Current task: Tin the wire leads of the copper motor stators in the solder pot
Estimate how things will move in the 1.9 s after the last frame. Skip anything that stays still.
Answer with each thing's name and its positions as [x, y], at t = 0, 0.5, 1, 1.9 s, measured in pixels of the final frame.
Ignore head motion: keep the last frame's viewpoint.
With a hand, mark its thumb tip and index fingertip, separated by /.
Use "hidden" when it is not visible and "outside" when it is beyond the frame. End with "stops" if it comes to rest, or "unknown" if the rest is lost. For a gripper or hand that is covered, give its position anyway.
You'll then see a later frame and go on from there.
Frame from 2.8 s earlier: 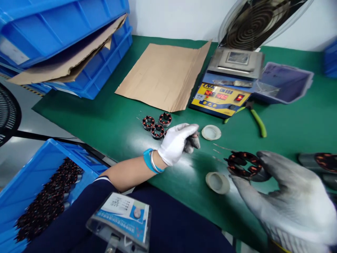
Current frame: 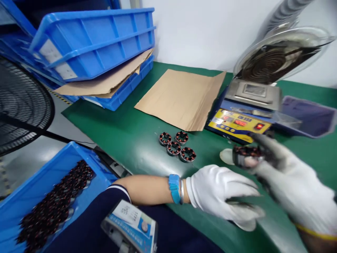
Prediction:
copper-wound motor stator: [247, 155] [202, 161] stops
left hand: [266, 223]/[259, 203] [192, 158]/[179, 141] [192, 157]/[181, 140] [189, 153]/[180, 139]
right hand: [242, 154]/[250, 137] [197, 164]/[202, 160] [233, 199]/[237, 178] [233, 203]/[230, 187]

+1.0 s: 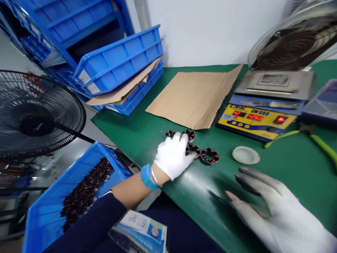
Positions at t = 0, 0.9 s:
right hand: [236, 193]/[236, 170] [240, 199]/[237, 183]

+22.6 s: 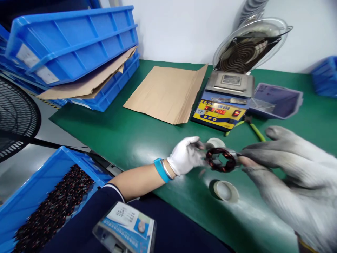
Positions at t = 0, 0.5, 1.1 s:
copper-wound motor stator: [221, 160] [219, 173] [241, 170]
left hand: [200, 141]/[206, 147] [227, 156]/[231, 179] [218, 146]/[211, 154]

